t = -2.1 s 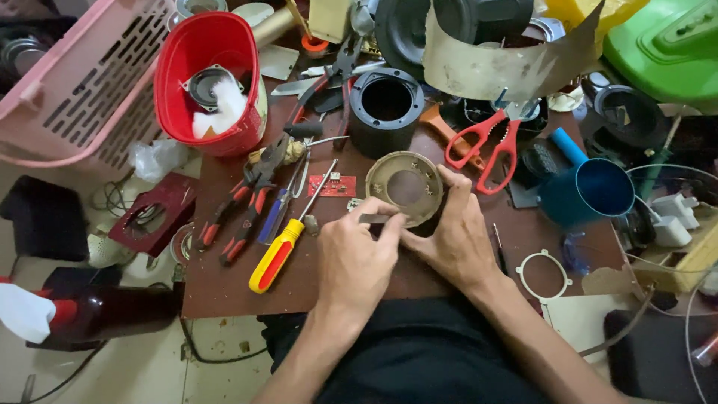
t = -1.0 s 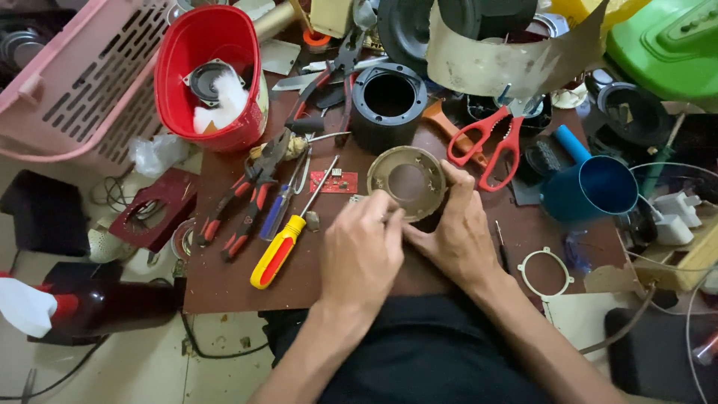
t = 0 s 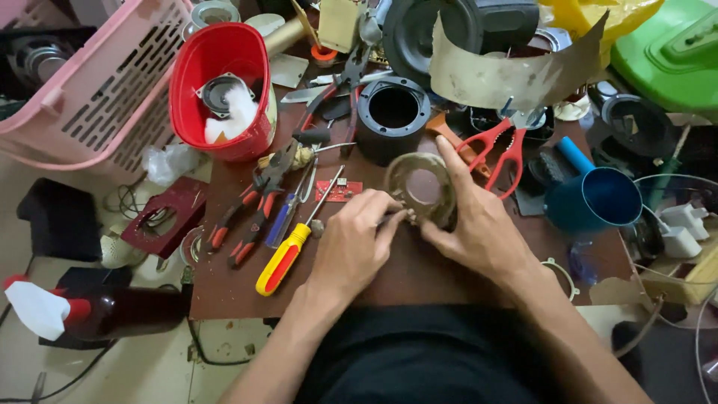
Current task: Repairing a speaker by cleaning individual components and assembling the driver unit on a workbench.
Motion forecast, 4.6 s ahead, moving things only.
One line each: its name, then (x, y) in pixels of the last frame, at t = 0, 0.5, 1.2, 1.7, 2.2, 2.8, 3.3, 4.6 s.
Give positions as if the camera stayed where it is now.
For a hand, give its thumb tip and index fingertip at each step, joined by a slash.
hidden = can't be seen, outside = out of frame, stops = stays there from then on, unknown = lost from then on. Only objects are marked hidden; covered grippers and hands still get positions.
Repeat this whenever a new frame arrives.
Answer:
thin metal scalpel: (389, 211) (369, 208) (370, 212) (378, 222) (379, 225) (370, 223) (354, 208) (363, 206)
left hand: (404, 217)/(402, 212) (391, 204)/(387, 210) (396, 208)/(395, 214) (400, 217)/(401, 223) (399, 221)/(400, 223) (391, 217)/(393, 221) (374, 201)/(377, 205) (383, 200)/(379, 194)
right hand: (421, 227)/(437, 140) (409, 227)/(451, 153) (412, 230)/(444, 146) (411, 231)/(444, 148) (412, 233)/(445, 153) (412, 232)/(444, 148) (400, 228)/(445, 141) (428, 203)/(422, 192)

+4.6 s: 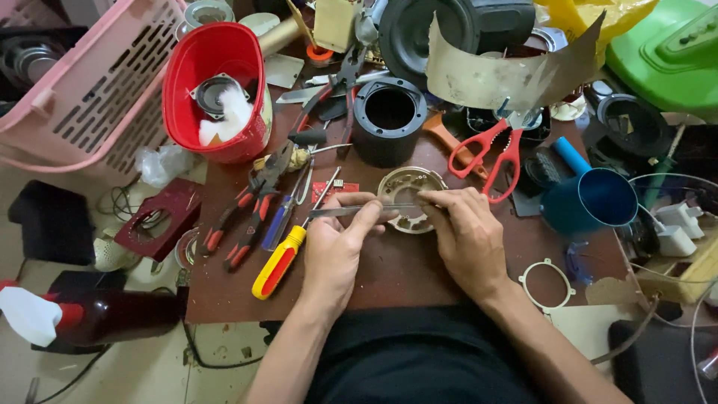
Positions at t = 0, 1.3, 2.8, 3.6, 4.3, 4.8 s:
beige round plastic speaker housing: (412, 200) (411, 202) (417, 192) (418, 190) stops
thin metal scalpel: (359, 209) (353, 210) (366, 217) (379, 216) (390, 221) (386, 218)
left hand: (379, 203)/(375, 196) (379, 210)/(379, 206) (387, 214)/(385, 214) (395, 215)/(393, 213) (411, 221)/(408, 218) (403, 218)/(401, 214)
right hand: (425, 205)/(419, 194) (395, 239)/(423, 167) (400, 226)/(445, 155) (400, 227)/(448, 156) (413, 227)/(455, 157) (408, 225)/(456, 154)

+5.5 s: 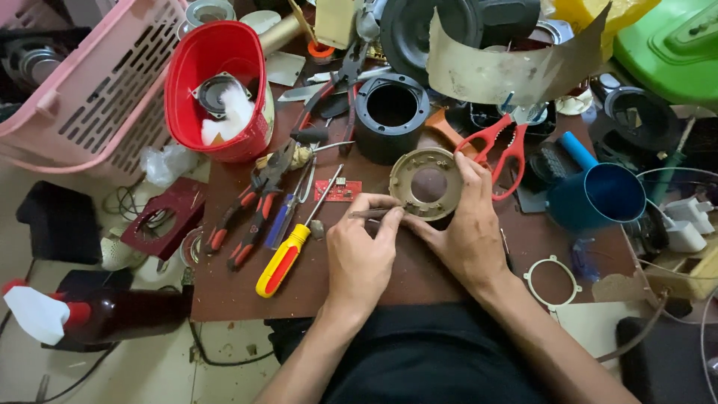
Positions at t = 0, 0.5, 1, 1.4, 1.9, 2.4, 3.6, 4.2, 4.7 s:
thin metal scalpel: (372, 213) (386, 216) (380, 209) (401, 214) (406, 214) (386, 216) (398, 216) (378, 205) (381, 219)
left hand: (400, 213)/(400, 207) (404, 214)/(404, 209) (401, 208)/(401, 206) (418, 208)/(418, 208) (427, 208)/(426, 206) (412, 206)/(411, 209) (412, 215)/(413, 210) (391, 204)/(392, 204) (402, 211)/(402, 213)
right hand: (403, 218)/(458, 149) (409, 219)/(458, 149) (407, 221)/(457, 150) (418, 218)/(457, 151) (421, 213)/(457, 149) (409, 220)/(453, 145) (416, 219)/(455, 153) (409, 217)/(451, 145) (406, 221)/(449, 150)

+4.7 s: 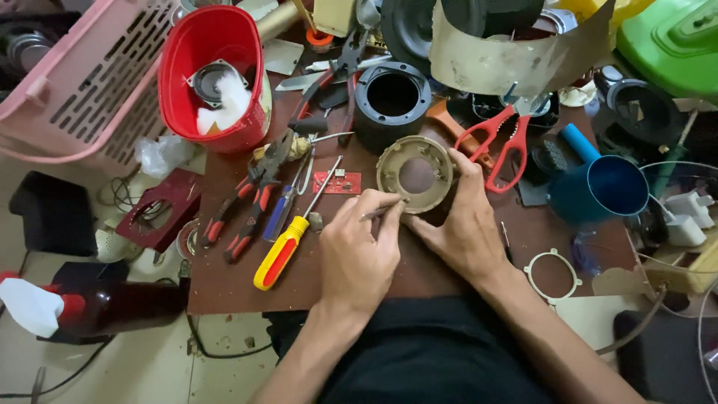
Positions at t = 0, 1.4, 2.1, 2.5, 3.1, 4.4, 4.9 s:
thin metal scalpel: (380, 211) (366, 222) (390, 224) (386, 221) (367, 211) (381, 209) (379, 216)
left hand: (402, 203)/(401, 204) (387, 213)/(392, 210) (407, 217)/(412, 213) (394, 215)/(400, 213) (391, 205)/(394, 202) (407, 203)/(409, 200) (401, 207)/(403, 204)
right hand: (405, 213)/(450, 140) (396, 217)/(446, 148) (403, 217)/(451, 147) (408, 225)/(431, 143) (397, 216)/(446, 135) (404, 218)/(438, 135) (404, 218)/(437, 133)

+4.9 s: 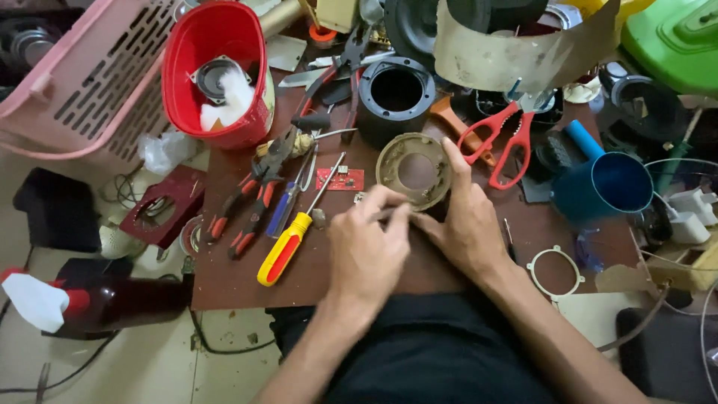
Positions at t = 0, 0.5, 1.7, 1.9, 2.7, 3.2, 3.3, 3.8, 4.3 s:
thin metal scalpel: (384, 213) (377, 211) (353, 212) (370, 220) (356, 198) (362, 200) (346, 190) (369, 217) (374, 213)
left hand: (405, 205)/(408, 202) (398, 205)/(400, 201) (373, 201)/(379, 200) (394, 212)/(397, 212) (373, 193)/(378, 190) (383, 197)/(384, 192) (372, 186)/(374, 181) (395, 208)/(399, 206) (398, 208)/(402, 206)

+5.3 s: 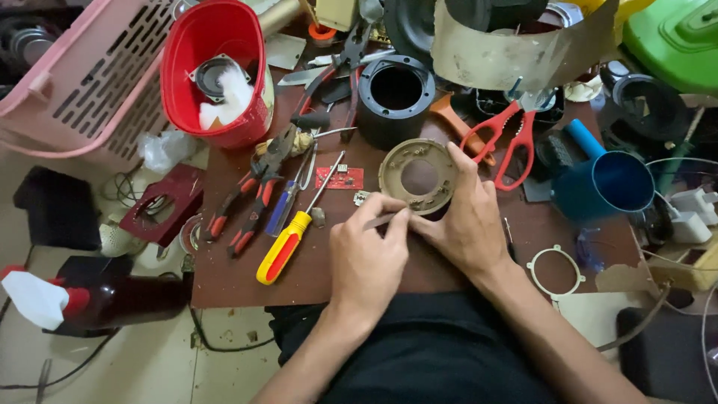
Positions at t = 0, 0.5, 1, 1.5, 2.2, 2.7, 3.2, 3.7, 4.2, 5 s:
beige round plastic speaker housing: (417, 176) (410, 178) (397, 204) (396, 209) (412, 172) (413, 167) (429, 178) (430, 181) (432, 180) (421, 185)
thin metal scalpel: (383, 220) (340, 207) (327, 187) (355, 186) (348, 178) (355, 176) (388, 188) (412, 224) (418, 224) (353, 190)
left hand: (404, 207)/(408, 205) (365, 203)/(368, 199) (361, 174)/(361, 169) (384, 181)/(388, 174) (376, 165)/(380, 159) (390, 157)/(390, 150) (418, 176)/(419, 173) (431, 200)/(433, 191) (434, 200)/(439, 188) (385, 170)/(380, 169)
right hand: (406, 217)/(451, 141) (393, 221)/(443, 143) (382, 247)/(419, 172) (384, 255)/(418, 180) (415, 212)/(437, 143) (424, 202)/(435, 143) (440, 193)/(445, 176) (447, 188)/(456, 191) (448, 188)/(458, 190) (445, 182)/(463, 144)

